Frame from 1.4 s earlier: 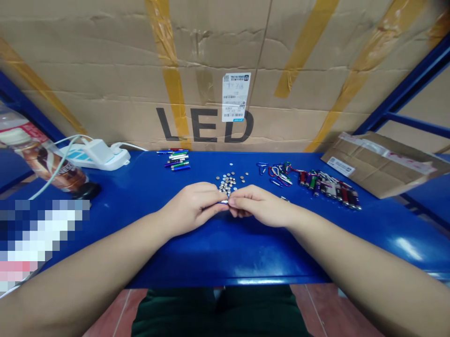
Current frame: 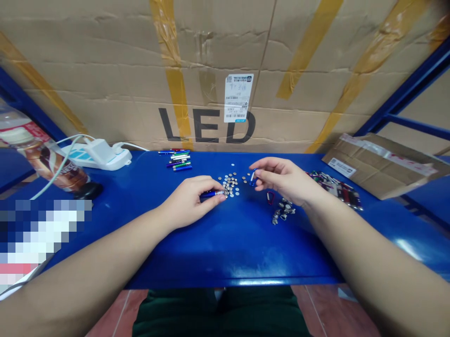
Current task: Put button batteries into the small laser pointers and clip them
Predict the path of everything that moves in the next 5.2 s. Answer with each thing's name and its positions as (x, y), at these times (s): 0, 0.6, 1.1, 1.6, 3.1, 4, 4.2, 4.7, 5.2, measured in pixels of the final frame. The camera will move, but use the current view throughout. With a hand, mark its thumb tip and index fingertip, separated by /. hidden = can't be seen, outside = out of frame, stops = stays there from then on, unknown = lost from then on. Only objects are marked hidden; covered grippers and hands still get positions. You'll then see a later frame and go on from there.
blue laser pointer: (211, 194) (214, 195) (211, 194) (207, 189) (215, 193) (218, 194) (218, 194) (287, 169) (303, 172)
blue carabiner clip: (252, 177) (232, 193) (232, 190) (231, 188) (235, 191) (236, 186) (236, 185) (292, 147) (305, 151)
left hand: (225, 196)/(225, 194) (229, 197)/(229, 195) (229, 193)/(229, 193) (226, 188)/(225, 191) (227, 194)/(230, 194) (228, 193)/(229, 197) (227, 193)/(229, 196) (227, 205)/(230, 198) (224, 206)/(228, 203)
right hand: (253, 174)/(252, 168) (227, 194)/(233, 183) (227, 198)/(226, 187) (225, 202)/(228, 184) (244, 187)/(232, 189) (236, 189)/(237, 196) (235, 189)/(236, 196) (291, 148)/(292, 150) (298, 161)/(303, 158)

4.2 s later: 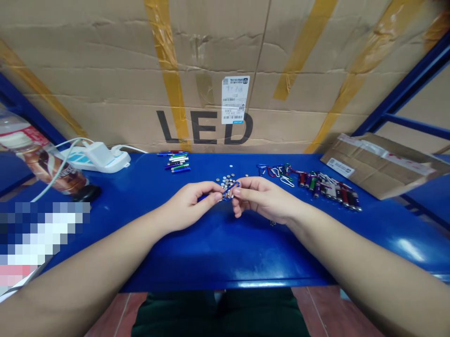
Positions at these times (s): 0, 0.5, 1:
blue laser pointer: (215, 196) (284, 170) (301, 173)
blue carabiner clip: (233, 187) (287, 148) (303, 152)
left hand: (224, 194)/(226, 198) (224, 207)/(228, 200) (221, 208)/(225, 205)
right hand: (231, 191)/(233, 197) (286, 149)/(288, 151) (296, 162)/(301, 158)

